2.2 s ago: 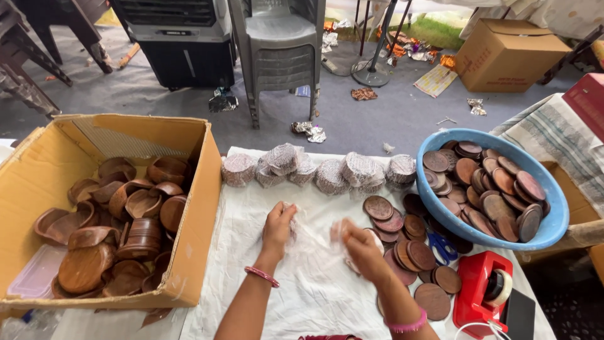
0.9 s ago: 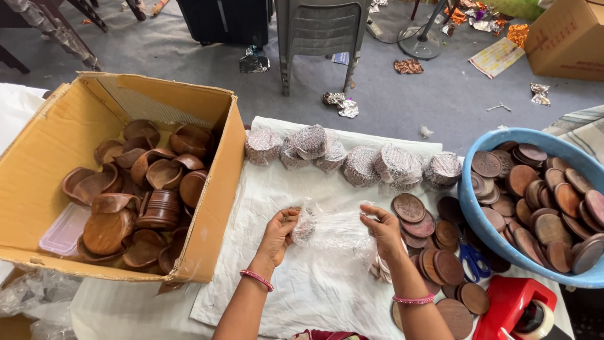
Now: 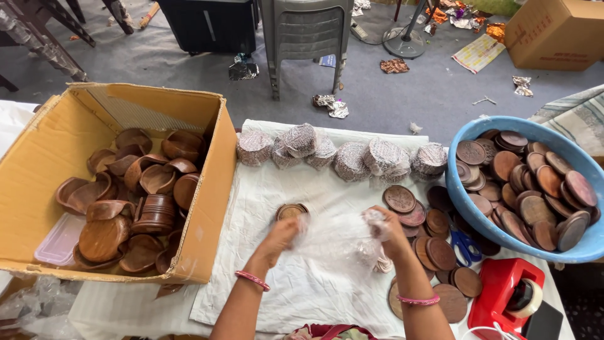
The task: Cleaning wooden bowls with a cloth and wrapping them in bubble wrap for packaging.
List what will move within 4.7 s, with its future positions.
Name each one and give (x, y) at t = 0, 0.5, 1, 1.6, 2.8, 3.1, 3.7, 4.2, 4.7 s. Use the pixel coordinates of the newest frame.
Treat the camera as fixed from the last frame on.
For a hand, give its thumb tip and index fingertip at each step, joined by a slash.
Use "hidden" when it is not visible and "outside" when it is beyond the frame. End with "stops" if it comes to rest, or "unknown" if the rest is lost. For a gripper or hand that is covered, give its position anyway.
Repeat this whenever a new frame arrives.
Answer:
clear bubble wrap sheet: (338, 238) (359, 245) (332, 252) (292, 207) (294, 220) (292, 219) (297, 224) (303, 225) (305, 223)
left hand: (301, 225)/(305, 229) (341, 247)/(331, 222) (306, 249)/(303, 232) (277, 214)/(272, 207) (286, 242)/(276, 208) (277, 241)/(273, 215) (278, 235)/(279, 221) (277, 223)/(277, 226) (277, 220)/(280, 220)
right hand: (371, 224)/(365, 216) (367, 211)/(366, 207) (347, 219)/(340, 216) (325, 208)/(320, 200) (307, 233)/(307, 203) (311, 250)/(313, 212) (330, 213)/(325, 210) (330, 226)/(325, 221) (331, 217)/(329, 218)

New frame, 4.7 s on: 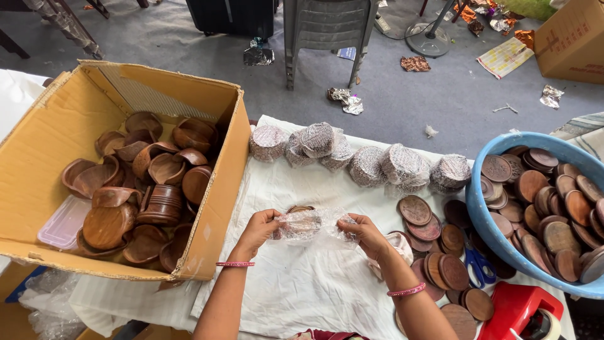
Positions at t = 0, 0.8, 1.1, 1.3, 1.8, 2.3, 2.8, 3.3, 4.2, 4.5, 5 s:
clear bubble wrap sheet: (312, 227) (308, 223) (306, 219) (302, 219) (312, 226) (330, 242) (331, 244) (340, 237) (336, 249) (335, 254) (334, 245)
round wooden holder with coasters: (301, 222) (301, 222) (301, 222) (301, 222) (312, 228) (334, 247) stops
left hand: (284, 219)/(286, 220) (288, 205)/(285, 200) (288, 217)/(292, 204) (302, 229)/(293, 201) (311, 251)/(299, 205) (315, 242)/(295, 216) (307, 244)/(295, 235) (319, 227)/(322, 223) (347, 248)/(356, 234) (345, 250)/(354, 231) (348, 254)/(353, 229)
right hand: (340, 223)/(337, 222) (329, 217)/(331, 215) (336, 225)/(330, 205) (310, 240)/(308, 202) (317, 248)/(323, 208) (337, 273)/(351, 246) (358, 267)/(352, 259) (355, 249)/(364, 240) (345, 279)/(347, 276) (353, 310)/(351, 304) (332, 271)/(326, 270)

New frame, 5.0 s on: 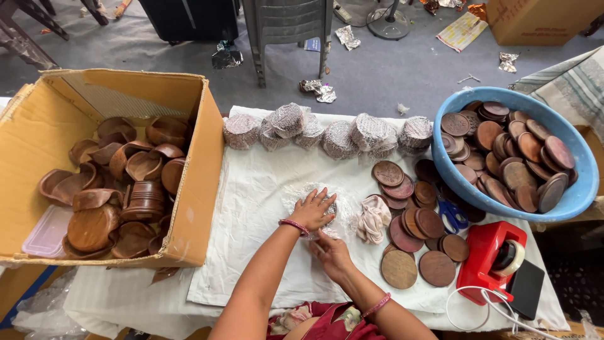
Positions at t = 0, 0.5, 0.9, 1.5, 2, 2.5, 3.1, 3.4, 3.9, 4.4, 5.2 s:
left hand: (334, 217)/(335, 195) (335, 214)/(336, 194) (331, 224)/(326, 188) (321, 232)/(309, 186) (326, 230)/(310, 182) (323, 230)/(310, 185) (324, 224)/(306, 185) (323, 232)/(310, 192) (319, 207)/(301, 210) (298, 193)/(296, 190) (322, 219)/(320, 203)
right hand: (320, 233)/(315, 234) (298, 263)/(298, 270) (324, 226)/(324, 201) (333, 225)/(337, 192) (337, 208)/(336, 193) (326, 228)/(336, 192) (325, 223)/(338, 191) (333, 224)/(346, 197) (322, 203)/(342, 212) (321, 211)/(339, 219) (329, 218)/(324, 205)

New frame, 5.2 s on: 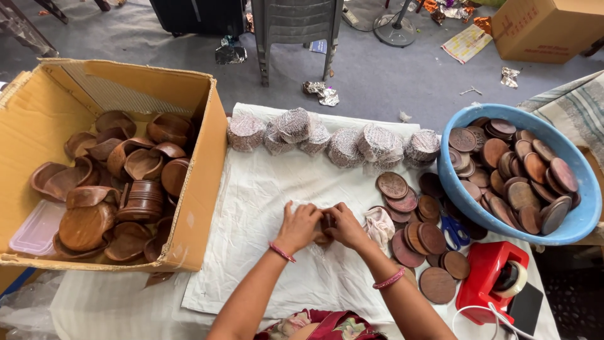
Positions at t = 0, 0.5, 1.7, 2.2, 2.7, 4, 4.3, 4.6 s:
left hand: (323, 232)/(322, 215) (297, 207)/(307, 202) (326, 240)/(328, 232) (324, 240)/(329, 233) (336, 249)/(329, 234) (321, 234)/(311, 218) (314, 233)/(315, 211) (311, 234)/(320, 214)
right hand: (329, 231)/(326, 216) (329, 233)/(310, 208) (351, 254)/(354, 254) (348, 259)/(353, 262) (328, 231)/(331, 240) (329, 238)/(324, 226) (329, 258)/(325, 235) (332, 265)/(323, 251)

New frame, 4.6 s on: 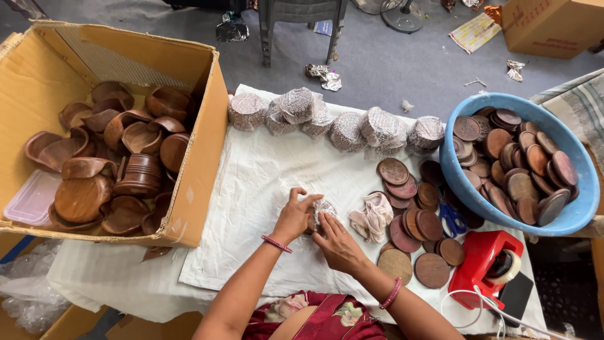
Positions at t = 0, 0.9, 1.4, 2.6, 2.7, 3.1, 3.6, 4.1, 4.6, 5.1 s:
left hand: (307, 215)/(317, 196) (316, 234)/(314, 220) (314, 226)/(316, 220) (316, 204)/(315, 203) (321, 211)/(323, 209) (327, 238)/(329, 212) (323, 239)/(328, 215) (326, 239)/(327, 218) (333, 228)/(327, 218) (331, 227)/(328, 218)
right hand: (327, 246)/(319, 232) (320, 229)/(324, 226) (317, 227)/(324, 196) (322, 220)/(354, 203) (324, 219)/(353, 202) (327, 221)/(349, 202) (333, 239)/(343, 221) (327, 224)/(329, 218) (344, 186)/(352, 184) (327, 192)/(328, 192)

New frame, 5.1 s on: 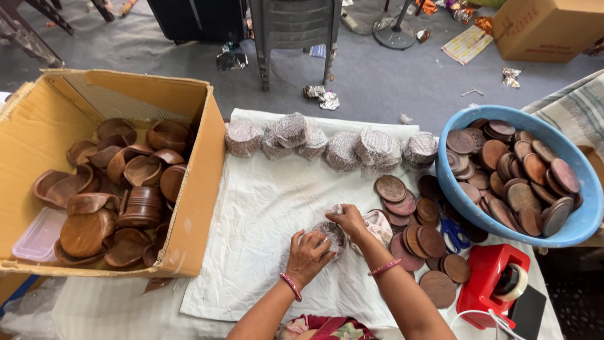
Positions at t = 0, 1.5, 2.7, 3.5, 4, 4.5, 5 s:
left hand: (333, 253)/(328, 243) (333, 253)/(329, 244) (335, 250)/(330, 240) (335, 252)/(330, 242) (336, 251)/(331, 244) (332, 248)/(329, 246) (332, 248)/(330, 230)
right hand: (327, 216)/(328, 215) (332, 242)/(330, 229) (355, 185)/(357, 184) (375, 188)/(393, 168) (335, 228)/(335, 222) (337, 246)/(330, 238) (338, 243)/(334, 238)

